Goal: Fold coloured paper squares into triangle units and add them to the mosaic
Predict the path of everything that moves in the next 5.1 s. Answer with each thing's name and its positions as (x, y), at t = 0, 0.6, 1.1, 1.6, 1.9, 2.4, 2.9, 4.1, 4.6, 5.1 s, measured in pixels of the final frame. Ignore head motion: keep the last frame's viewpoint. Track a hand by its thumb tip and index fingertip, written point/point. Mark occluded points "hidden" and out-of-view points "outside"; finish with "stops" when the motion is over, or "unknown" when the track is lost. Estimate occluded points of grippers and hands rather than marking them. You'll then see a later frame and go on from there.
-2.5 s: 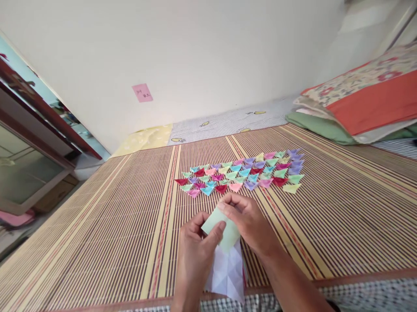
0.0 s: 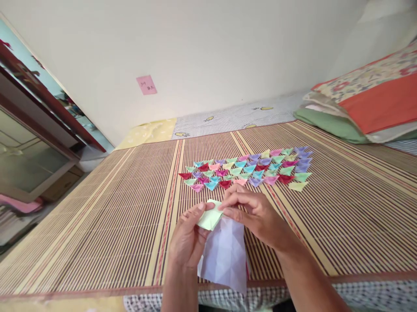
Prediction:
light green origami paper: (211, 216) (213, 220) (215, 217) (218, 223) (220, 224) (222, 225) (223, 228) (223, 230) (222, 225) (222, 224)
left hand: (208, 205)/(211, 205) (204, 201)/(213, 211) (216, 206)/(216, 217) (221, 209)/(221, 221) (223, 208)/(223, 225) (231, 217)/(225, 230) (228, 218)/(231, 226) (226, 223)/(224, 234) (227, 219)/(222, 234) (220, 214)/(215, 223)
right hand: (222, 210)/(219, 213) (222, 207)/(225, 218) (225, 202)/(231, 213) (223, 208)/(218, 206) (223, 207)/(225, 213) (222, 208)/(225, 213) (220, 209)/(222, 207) (222, 216)/(234, 221) (222, 210)/(230, 219) (223, 207)/(233, 218)

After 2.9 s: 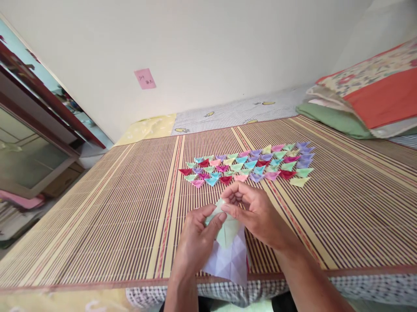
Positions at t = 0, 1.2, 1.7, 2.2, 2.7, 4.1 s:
left hand: (229, 213)/(232, 221) (227, 218)/(225, 229) (228, 215)/(223, 230) (221, 210)/(215, 219) (220, 206)/(212, 218) (231, 212)/(222, 219)
right hand: (221, 205)/(222, 202) (224, 211)/(235, 216) (223, 206)/(231, 215) (224, 202)/(234, 214) (226, 200)/(237, 213) (226, 203)/(238, 213)

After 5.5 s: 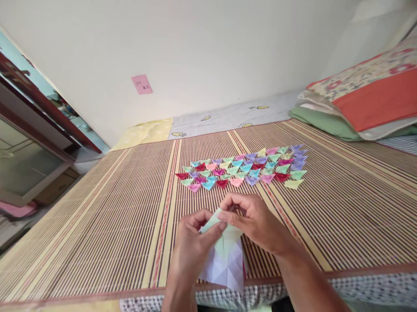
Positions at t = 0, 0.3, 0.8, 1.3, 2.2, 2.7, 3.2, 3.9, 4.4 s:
light green origami paper: (223, 231) (214, 219) (214, 218) (227, 228) (238, 233) (202, 204) (222, 204) (226, 213) (221, 209)
left hand: (227, 220)/(220, 232) (212, 210)/(209, 215) (212, 209)/(209, 215) (234, 221)/(225, 231) (239, 233)/(232, 227) (202, 200)/(195, 193) (221, 206)/(217, 206) (232, 212)/(224, 216) (224, 208)/(218, 209)
right hand: (216, 214)/(223, 219) (212, 216)/(223, 220) (227, 196)/(231, 210) (220, 206)/(225, 220) (225, 211)/(232, 224) (224, 209)/(218, 192) (219, 207)/(219, 203) (229, 214)/(236, 223) (231, 203)/(236, 209)

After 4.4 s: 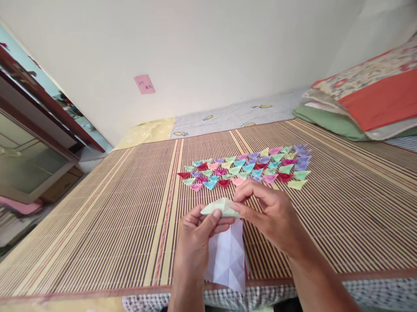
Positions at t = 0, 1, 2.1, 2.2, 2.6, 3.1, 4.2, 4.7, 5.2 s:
light green origami paper: (222, 209) (224, 212) (225, 215) (223, 215) (217, 217) (223, 206) (222, 213) (222, 214) (224, 218)
left hand: (226, 208)/(220, 209) (225, 211)/(223, 217) (228, 216)/(221, 219) (227, 216)/(221, 219) (226, 217)/(221, 236) (220, 212)/(219, 218) (221, 211)/(214, 207) (220, 212)/(215, 210) (223, 212)/(213, 206)
right hand: (233, 203)/(238, 209) (231, 202)/(235, 209) (226, 210)/(234, 222) (226, 211)/(234, 223) (224, 212)/(231, 226) (228, 205)/(234, 220) (226, 208)/(238, 224) (226, 207)/(237, 223) (223, 208)/(228, 218)

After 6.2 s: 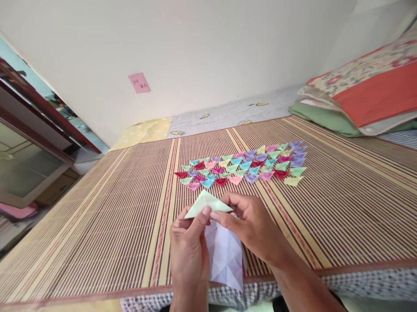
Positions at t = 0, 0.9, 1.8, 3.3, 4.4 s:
light green origami paper: (207, 205) (212, 206) (221, 204) (240, 226) (217, 210)
left hand: (214, 209)/(206, 212) (217, 207)/(212, 219) (220, 208)/(217, 208) (238, 222)/(232, 232) (212, 203)/(209, 205)
right hand: (209, 215)/(221, 221) (219, 204)/(219, 206) (219, 198)/(223, 211) (231, 195)/(235, 204) (222, 210)/(224, 216)

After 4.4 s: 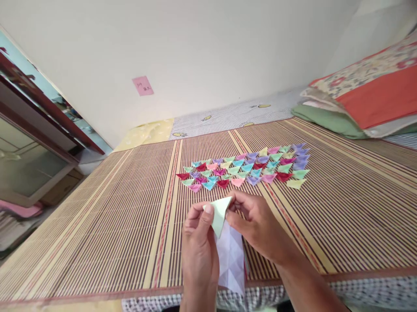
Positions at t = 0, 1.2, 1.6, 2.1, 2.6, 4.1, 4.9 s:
light green origami paper: (219, 212) (224, 215) (223, 210) (231, 211) (222, 212) (224, 214) (225, 211)
left hand: (213, 205)/(210, 207) (213, 204)/(220, 226) (218, 204)/(221, 217) (218, 204)/(229, 209) (220, 204)/(226, 209) (215, 205)/(207, 203) (216, 208)/(213, 208)
right hand: (224, 212)/(226, 218) (224, 209)/(212, 210) (226, 209)/(215, 208) (226, 208)/(220, 208) (225, 205)/(215, 207) (217, 205)/(220, 214) (221, 199)/(219, 207)

